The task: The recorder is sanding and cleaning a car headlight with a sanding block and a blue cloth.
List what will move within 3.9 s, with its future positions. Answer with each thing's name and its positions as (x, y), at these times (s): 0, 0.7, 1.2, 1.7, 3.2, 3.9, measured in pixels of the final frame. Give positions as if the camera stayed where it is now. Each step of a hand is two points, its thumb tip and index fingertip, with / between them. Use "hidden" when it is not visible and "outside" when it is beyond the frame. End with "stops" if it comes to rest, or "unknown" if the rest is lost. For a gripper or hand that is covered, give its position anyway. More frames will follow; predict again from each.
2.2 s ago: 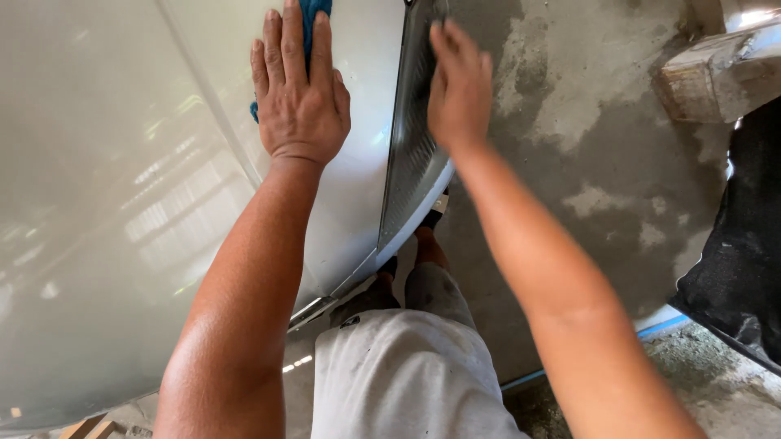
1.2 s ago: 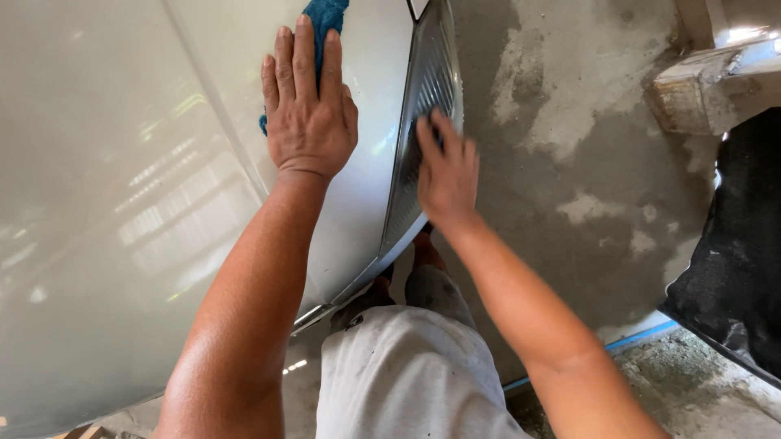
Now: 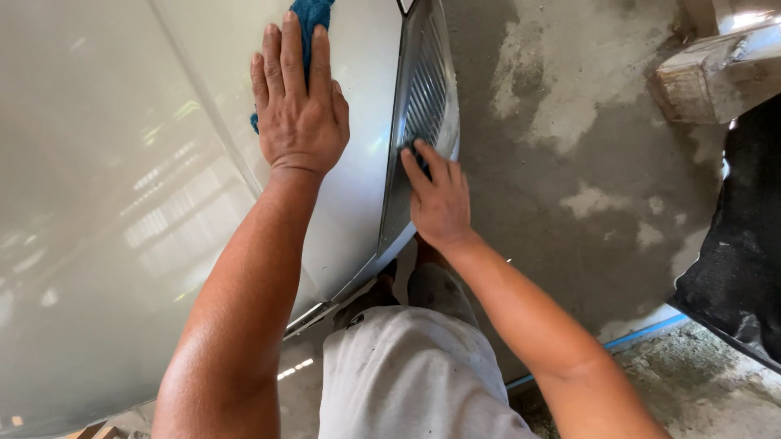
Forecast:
blue cloth: (310, 27) (309, 27) (305, 22) (309, 33) (313, 42) (311, 40)
dark gray sanding block: (420, 160) (440, 111) (444, 159) (416, 154) (419, 138) (408, 178)
right hand: (422, 188)/(404, 151) (439, 141)/(427, 104) (440, 173)/(445, 142) (414, 184)/(405, 151) (416, 176)/(408, 128) (406, 210)/(397, 170)

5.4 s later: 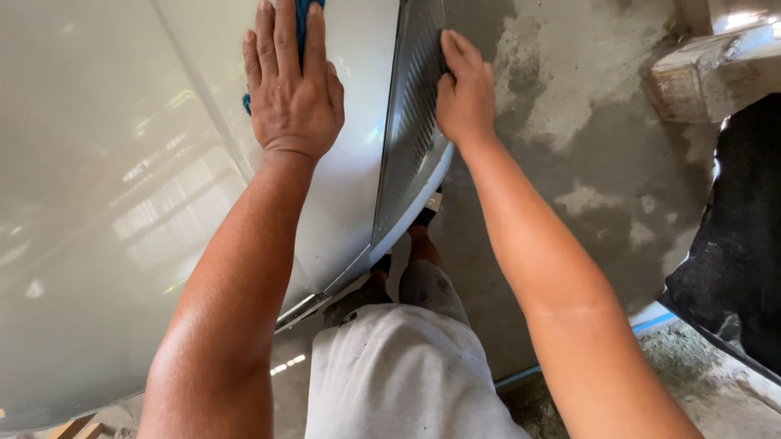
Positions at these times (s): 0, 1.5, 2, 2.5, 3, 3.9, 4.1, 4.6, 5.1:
blue cloth: (303, 22) (305, 5) (437, 120) (430, 12) (384, 198) (412, 313) (410, 326) (475, 369) (492, 383)
dark gray sanding block: (444, 59) (419, 103) (484, 160) (512, 167) (501, 193) (434, 342) (440, 356) (514, 368) (529, 357)
left hand: (325, 66)/(313, 6) (327, 69)/(313, 10) (418, 169)/(438, 138) (457, 48)/(461, 13) (396, 239)/(400, 223) (410, 340)/(402, 291) (391, 326)/(391, 291) (453, 388)/(480, 358) (490, 415)/(516, 384)
right hand: (451, 76)/(446, 32) (421, 141)/(407, 94) (486, 173)/(477, 140) (513, 181)/(503, 149) (503, 189)/(491, 158) (418, 322)/(428, 288) (424, 354)/(432, 316) (497, 386)/(496, 332) (509, 369)/(501, 341)

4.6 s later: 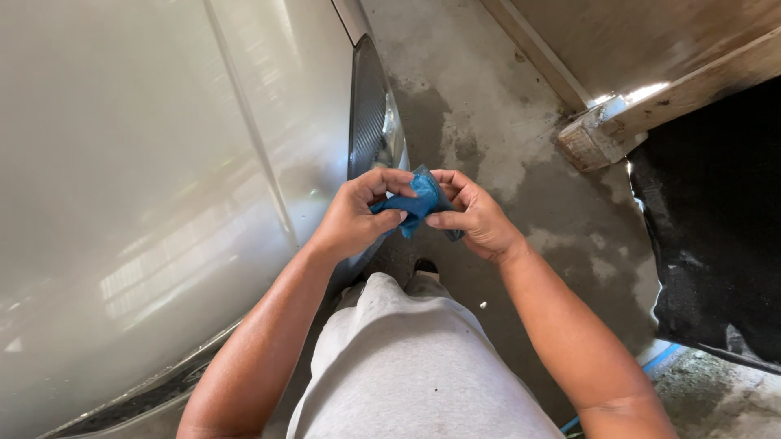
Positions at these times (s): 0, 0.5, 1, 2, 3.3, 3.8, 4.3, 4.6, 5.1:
blue cloth: (412, 202) (430, 224) (426, 221) (404, 221) (429, 220) (408, 229) (409, 237) (409, 256) (394, 254)
dark gray sanding block: (442, 205) (458, 214) (453, 199) (459, 217) (497, 176) (478, 179) (476, 197) (449, 220) (422, 226)
left hand: (398, 216)/(410, 180) (427, 230)/(438, 196) (406, 242)/(410, 229) (390, 217)/(400, 205) (407, 201)/(420, 200) (401, 208)/(418, 215) (401, 221)/(414, 238) (413, 240)/(426, 250) (364, 234)/(396, 236)
right hand: (432, 220)/(424, 180) (445, 227)/(435, 204) (454, 220)/(446, 199) (456, 220)/(450, 201) (483, 192)/(495, 161) (468, 200)/(474, 161) (471, 206)/(469, 181) (443, 256)/(432, 200) (419, 247)/(412, 224)

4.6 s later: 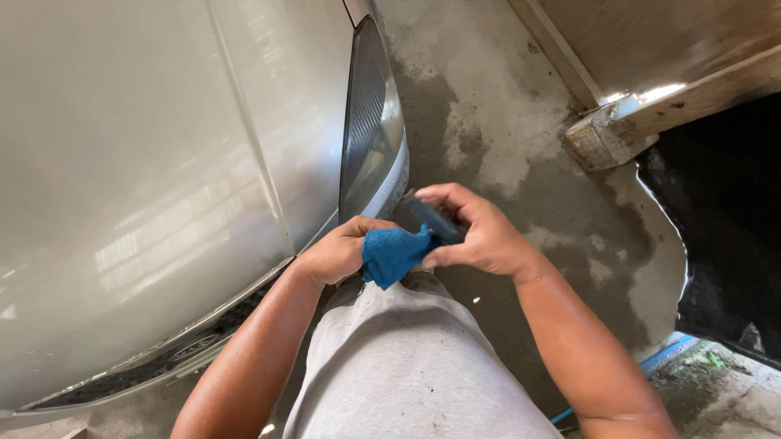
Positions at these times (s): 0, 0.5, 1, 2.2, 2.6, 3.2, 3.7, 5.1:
blue cloth: (393, 254) (379, 250) (364, 244) (373, 49) (390, 159) (387, 66) (365, 182) (329, 51)
dark gray sanding block: (436, 219) (409, 223) (389, 222) (454, 151) (464, 169) (459, 175) (446, 186) (420, 154)
left hand: (398, 238)/(411, 249) (349, 228)/(382, 232) (355, 245)/(365, 242) (395, 95)/(396, 66) (374, 192)/(384, 177) (396, 106)/(395, 83) (353, 218)/(356, 201) (338, 78)/(335, 43)
right hand: (427, 256)/(419, 198) (404, 245)/(398, 221) (380, 242)/(383, 215) (454, 156)/(456, 152) (466, 173)/(466, 169) (463, 176)/(462, 174) (452, 183)/(447, 182) (420, 155)/(424, 144)

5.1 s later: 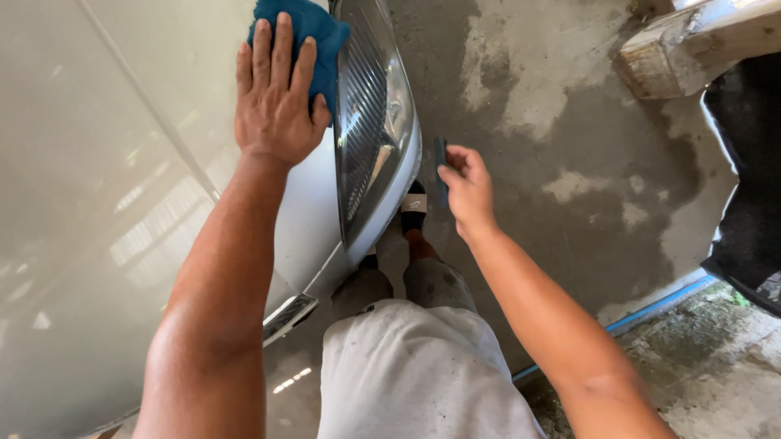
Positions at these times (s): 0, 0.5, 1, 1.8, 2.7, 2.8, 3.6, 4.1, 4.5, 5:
blue cloth: (301, 55) (292, 43) (291, 41) (293, 42) stops
dark gray sanding block: (441, 167) (396, 95) (409, 93) (408, 95) (386, 63) (385, 61) (383, 59) (402, 84) (402, 89) (382, 67)
right hand: (440, 168)/(445, 152) (398, 125)/(400, 97) (411, 105)/(412, 88) (410, 99)/(409, 82) (392, 80)/(390, 55) (389, 83)/(387, 57) (391, 80)/(389, 53) (409, 93)/(406, 76) (409, 100)/(408, 85) (384, 92)/(384, 66)

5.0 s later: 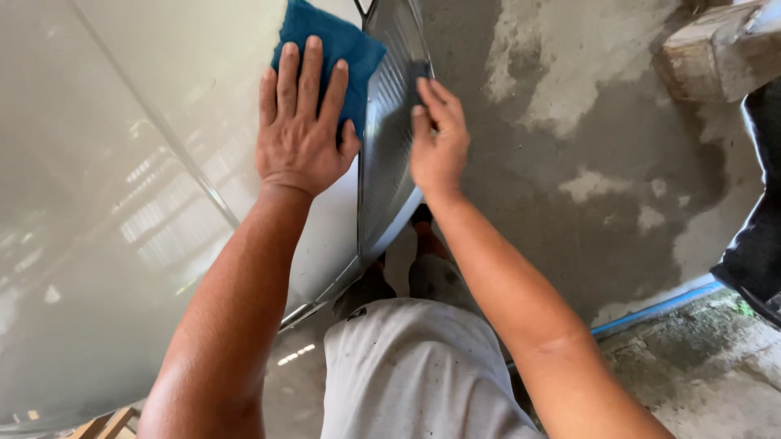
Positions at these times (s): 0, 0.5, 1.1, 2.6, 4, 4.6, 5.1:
dark gray sanding block: (420, 80) (418, 65) (439, 102) (434, 82) (412, 28) (421, 67) (437, 99)
right hand: (420, 107)/(423, 79) (419, 93)/(419, 63) (441, 112)/(442, 93) (437, 99)/(432, 72) (424, 48)/(417, 15) (427, 81)/(425, 45) (437, 112)/(437, 84)

